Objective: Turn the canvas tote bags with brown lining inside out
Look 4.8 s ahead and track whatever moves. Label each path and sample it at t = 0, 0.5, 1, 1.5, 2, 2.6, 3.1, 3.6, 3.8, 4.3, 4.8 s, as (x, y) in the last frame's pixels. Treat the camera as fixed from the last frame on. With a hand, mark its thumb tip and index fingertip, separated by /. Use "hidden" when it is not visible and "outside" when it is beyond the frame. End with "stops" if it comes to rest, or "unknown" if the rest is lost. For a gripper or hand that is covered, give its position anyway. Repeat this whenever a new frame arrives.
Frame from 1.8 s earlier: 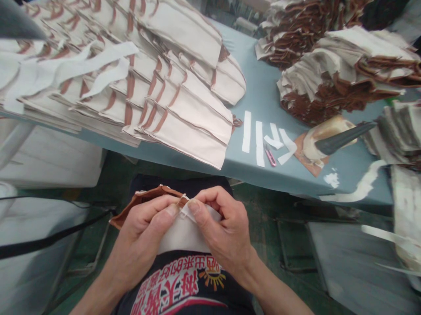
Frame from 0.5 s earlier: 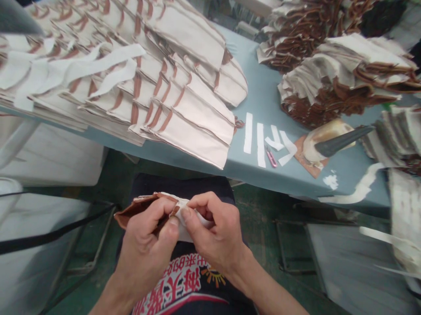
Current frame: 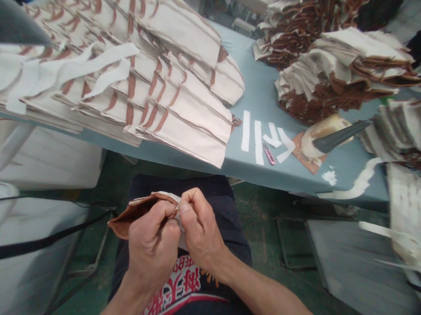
canvas tote bag with brown lining: (155, 214) (198, 236) (190, 250) (185, 251) (182, 245) (183, 247) (187, 248) (199, 250) (202, 247) (207, 248) (207, 263)
white fabric strip: (179, 219) (197, 210) (207, 236) (196, 236) (184, 261) (189, 266) (194, 262) (198, 272) (204, 272) (200, 270) (192, 270)
left hand: (173, 217)/(180, 231) (175, 198)/(178, 209) (181, 205)/(191, 218) (173, 204)/(184, 212) (163, 219)/(184, 224) (154, 225)/(171, 224) (178, 225)/(176, 230) (198, 232)/(168, 244) (201, 237)/(161, 245) (209, 233)/(162, 243) (197, 220)/(156, 241)
right hand: (180, 204)/(182, 214) (201, 177)/(195, 177) (187, 205)/(194, 203) (180, 208)/(195, 218) (179, 232)/(191, 231) (194, 232)/(189, 239) (202, 224)/(196, 235) (196, 228)/(198, 244) (196, 230)/(200, 242) (190, 238)/(195, 241) (185, 233)/(198, 243)

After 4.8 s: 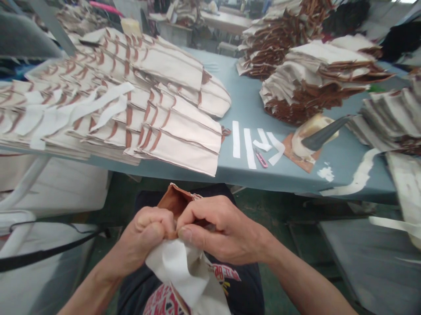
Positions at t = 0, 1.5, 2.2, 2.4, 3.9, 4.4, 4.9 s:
canvas tote bag with brown lining: (194, 262) (185, 241) (191, 250) (190, 248) (186, 262) (182, 264) (190, 252)
white fabric strip: (181, 270) (144, 260) hidden hidden hidden hidden hidden
left hand: (182, 223)/(152, 248) (148, 203)/(130, 235) (179, 207)/(191, 219) (177, 204)/(181, 222) unknown
right hand: (174, 237)/(186, 245) (205, 210)/(209, 212) (190, 218)/(206, 221) (186, 214)/(203, 219) (187, 235)/(206, 227) (179, 239)/(197, 233) (195, 218)/(200, 222)

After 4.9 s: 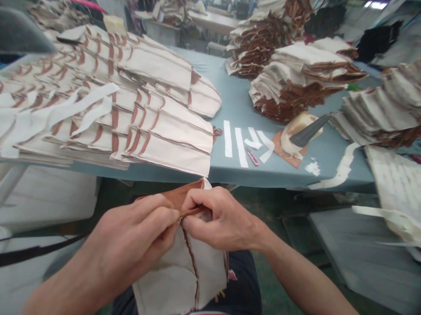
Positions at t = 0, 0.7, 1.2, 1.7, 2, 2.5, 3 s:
canvas tote bag with brown lining: (183, 258) (188, 258) (179, 257) (181, 260) (186, 259) (188, 247) (182, 244)
left hand: (168, 218)/(172, 231) (163, 222)/(178, 226) (169, 221)/(161, 238) (178, 224)/(162, 248) (186, 223)/(169, 245) (182, 244)/(163, 277) (138, 208)/(134, 228)
right hand: (188, 222)/(192, 226) (183, 232)/(190, 230) (183, 230)/(185, 234) (184, 230)/(188, 235) (191, 229)/(196, 233) (191, 239)/(205, 240) (207, 238)/(217, 220)

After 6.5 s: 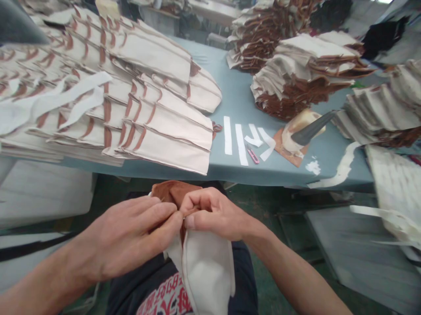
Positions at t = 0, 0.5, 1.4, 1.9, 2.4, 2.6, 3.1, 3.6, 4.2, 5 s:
canvas tote bag with brown lining: (201, 254) (196, 257) (192, 268) (190, 256) (185, 256) (188, 251) (201, 243) (192, 244) (196, 250) (167, 237)
left hand: (160, 221)/(187, 218) (165, 224)/(178, 228) (167, 238)/(173, 249) (168, 227)/(149, 256) (144, 221)/(135, 245) (153, 220)/(164, 227) (180, 211)/(179, 231) (185, 221)/(181, 247) (184, 230)/(179, 249) (176, 213)/(182, 227)
right hand: (180, 227)/(189, 224) (192, 225)/(195, 234) (180, 238)/(194, 245) (196, 240)/(204, 222) (207, 236)/(222, 220) (193, 238)/(214, 224) (176, 231)/(198, 212) (181, 250)/(201, 228) (186, 235)/(199, 231) (178, 225)/(186, 222)

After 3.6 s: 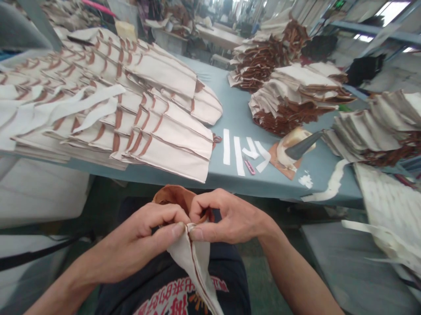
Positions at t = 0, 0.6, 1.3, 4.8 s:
canvas tote bag with brown lining: (191, 245) (194, 252) (168, 238) (176, 232)
white fabric strip: (226, 146) (226, 146) (226, 146) (198, 214)
left hand: (185, 223)/(180, 248) (184, 232)/(177, 251) (177, 215)/(182, 229) (196, 208)/(196, 212)
right hand: (181, 248)/(199, 230) (185, 237)/(197, 234) (178, 227)/(186, 225) (198, 222)/(203, 220)

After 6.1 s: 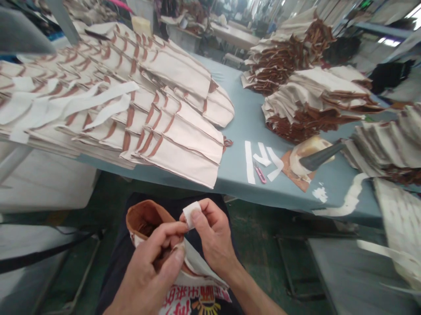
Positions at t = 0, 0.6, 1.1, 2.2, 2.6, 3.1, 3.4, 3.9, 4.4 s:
canvas tote bag with brown lining: (172, 252) (157, 256) (169, 259) (168, 249) (167, 245) (159, 235) (155, 242) (161, 243) (162, 259)
white fabric strip: (192, 214) (186, 241) (188, 249) (188, 236) (190, 231) (189, 233) (188, 238) (193, 271) (192, 275)
left hand: (183, 242)/(184, 240) (164, 254)/(161, 276) (175, 238)/(159, 275) (178, 228)/(163, 262) (178, 234)/(174, 254) (179, 236)/(183, 244) (173, 240)/(184, 246) (169, 252)/(181, 266) (167, 244)/(173, 263)
right hand: (189, 209)/(186, 219) (179, 235)/(186, 246) (184, 247)/(193, 257) (177, 233)/(190, 242) (179, 226)/(189, 236) (177, 228)/(187, 237) (174, 234)/(186, 239) (165, 266)/(188, 251) (173, 237)/(189, 248)

